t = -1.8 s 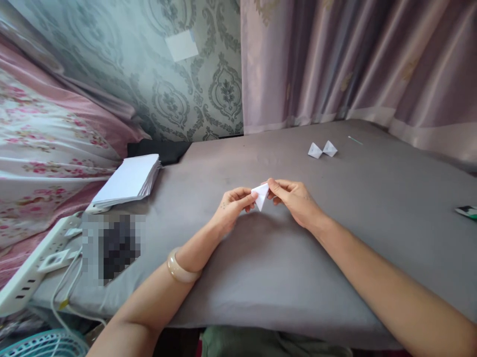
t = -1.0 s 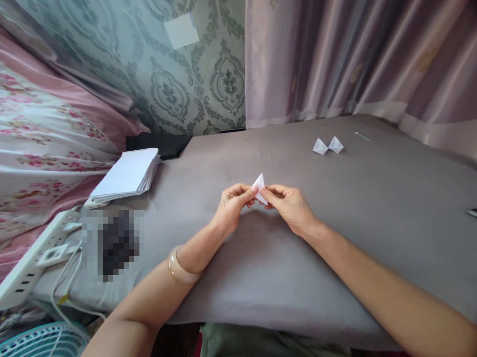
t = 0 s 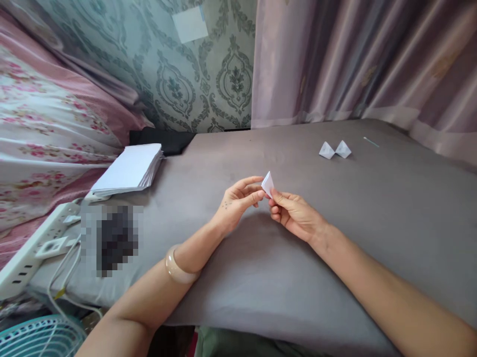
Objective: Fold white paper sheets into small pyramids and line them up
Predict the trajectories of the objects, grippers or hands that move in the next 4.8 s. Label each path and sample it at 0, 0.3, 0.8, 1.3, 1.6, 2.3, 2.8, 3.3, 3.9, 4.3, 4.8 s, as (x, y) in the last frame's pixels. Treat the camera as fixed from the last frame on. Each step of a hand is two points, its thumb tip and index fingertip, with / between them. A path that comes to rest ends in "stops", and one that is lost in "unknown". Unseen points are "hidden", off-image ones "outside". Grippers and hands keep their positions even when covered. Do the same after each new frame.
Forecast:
white folded paper pyramid: (268, 184) (265, 187) (263, 189) (265, 194) (264, 193) (265, 193) (268, 200) (270, 206) (266, 192) (265, 196) (265, 201)
left hand: (266, 194)/(265, 180) (265, 193)/(265, 182) (260, 190)/(259, 189) (262, 194)/(260, 193) (263, 195)/(260, 193) (265, 197)/(262, 196) (265, 192)/(265, 205) (269, 205)/(266, 209) (268, 199)/(260, 192) (267, 197)/(266, 190) (266, 196)/(266, 195)
right hand: (269, 189)/(268, 198) (267, 191)/(266, 200) (264, 195)/(263, 198) (273, 186)/(267, 196) (270, 193)/(270, 193) (266, 197)/(268, 196) (272, 200)/(268, 205) (273, 205)/(274, 214) (269, 197)/(271, 192) (266, 198)/(264, 195) (265, 197)/(266, 202)

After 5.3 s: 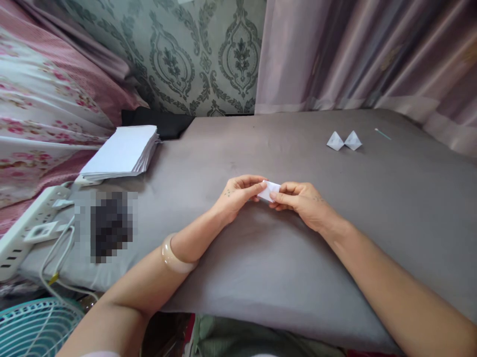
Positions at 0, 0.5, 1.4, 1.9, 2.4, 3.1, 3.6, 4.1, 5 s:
left hand: (270, 185)/(268, 185) (268, 186)/(265, 189) (266, 198)/(267, 197) (267, 196)/(267, 199) (266, 191)/(265, 195) (261, 190)/(260, 194) (260, 187)/(259, 193) (265, 190)/(271, 193) (273, 199)/(268, 206)
right hand: (267, 196)/(274, 201) (272, 187)/(273, 194) (278, 192)/(270, 192) (275, 199)/(274, 199) (274, 194)/(274, 198) (273, 188)/(275, 195) (271, 190)/(277, 194) (269, 190)/(278, 194) (277, 193)/(281, 198)

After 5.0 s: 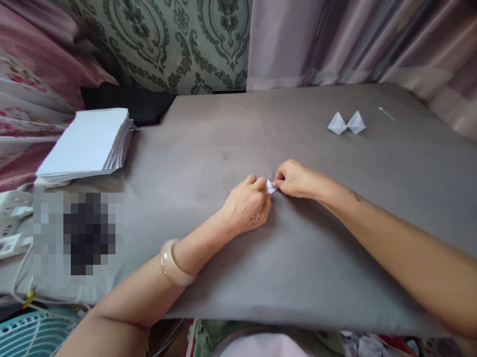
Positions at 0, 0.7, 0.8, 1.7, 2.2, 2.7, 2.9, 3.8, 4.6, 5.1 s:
left hand: (271, 195)/(264, 201) (273, 190)/(263, 179) (273, 188)/(263, 175) (274, 193)/(270, 192) (276, 190)/(270, 190) (270, 187)/(266, 178) (264, 183)/(265, 181) (259, 186)/(262, 191) (260, 182)/(254, 187) (261, 184)/(254, 187)
right hand: (274, 186)/(278, 191) (271, 186)/(269, 182) (272, 186)/(268, 180) (279, 193)/(272, 194) (273, 185)/(273, 184) (274, 182)/(269, 182) (274, 183)/(267, 183) (272, 189)/(269, 194) (270, 184)/(273, 192) (269, 183)/(272, 183)

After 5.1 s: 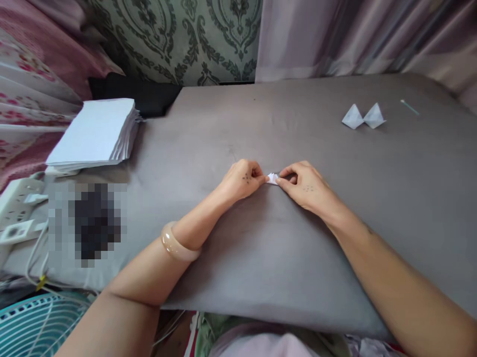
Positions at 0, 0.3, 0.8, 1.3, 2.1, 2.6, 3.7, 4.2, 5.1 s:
white folded paper pyramid: (272, 178) (272, 178) (279, 170) (285, 177) (285, 187) (275, 178) (273, 186) (274, 184) (273, 181)
left hand: (269, 179)/(262, 182) (267, 180)/(268, 176) (277, 174)/(272, 172) (278, 165)/(278, 188) (287, 196)/(273, 206) (273, 184)/(271, 184) (273, 182)/(277, 180) (268, 184)/(271, 183) (255, 181)/(268, 181)
right hand: (278, 179)/(280, 178) (277, 180)/(277, 178) (278, 175)/(275, 166) (281, 174)/(286, 184) (289, 191)/(298, 208) (279, 185)/(275, 185) (279, 183)/(274, 184) (284, 182)/(279, 185) (295, 186)/(276, 183)

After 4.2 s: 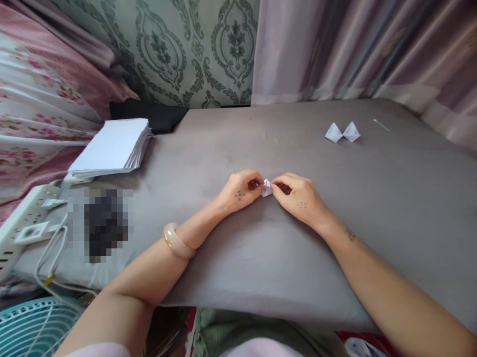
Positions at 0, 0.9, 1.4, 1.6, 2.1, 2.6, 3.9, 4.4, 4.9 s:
left hand: (262, 188)/(264, 187) (250, 185)/(262, 186) (251, 190)/(257, 188) (258, 192)/(255, 189) (258, 193)/(258, 192) (264, 191)/(256, 189) (263, 187)/(267, 175) (263, 185)/(269, 183) (258, 178)/(263, 174)
right hand: (275, 186)/(271, 189) (284, 189)/(269, 187) (287, 191)/(275, 189) (278, 193)/(277, 192) (277, 192)/(275, 196) (272, 190)/(272, 194) (270, 185)/(265, 187) (269, 186)/(271, 195) (261, 182)/(261, 189)

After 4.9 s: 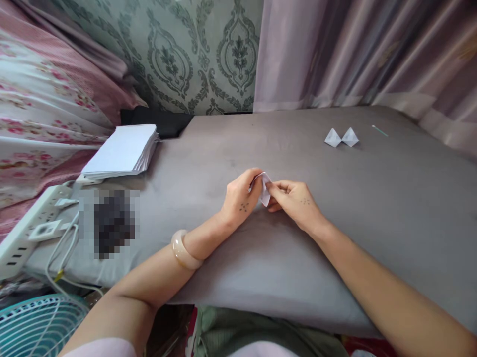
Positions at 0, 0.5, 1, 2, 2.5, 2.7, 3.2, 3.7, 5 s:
white folded paper pyramid: (265, 189) (267, 190) (268, 189) (259, 182) (269, 183) (271, 184) (273, 183) (264, 181) (316, 139)
left hand: (260, 179)/(265, 176) (257, 181)/(264, 179) (259, 182)/(264, 182) (249, 178)/(254, 173) (258, 177)/(255, 183) (259, 178)/(256, 183) (260, 181)/(260, 185) (256, 170)/(260, 172) (250, 168)/(251, 167)
right hand: (263, 184)/(263, 191) (267, 190)/(263, 195) (279, 190)/(273, 198) (272, 191)/(266, 191) (283, 185)/(283, 189) (284, 182)/(284, 189) (287, 179)/(288, 188) (274, 191)/(270, 193) (322, 146)/(316, 146)

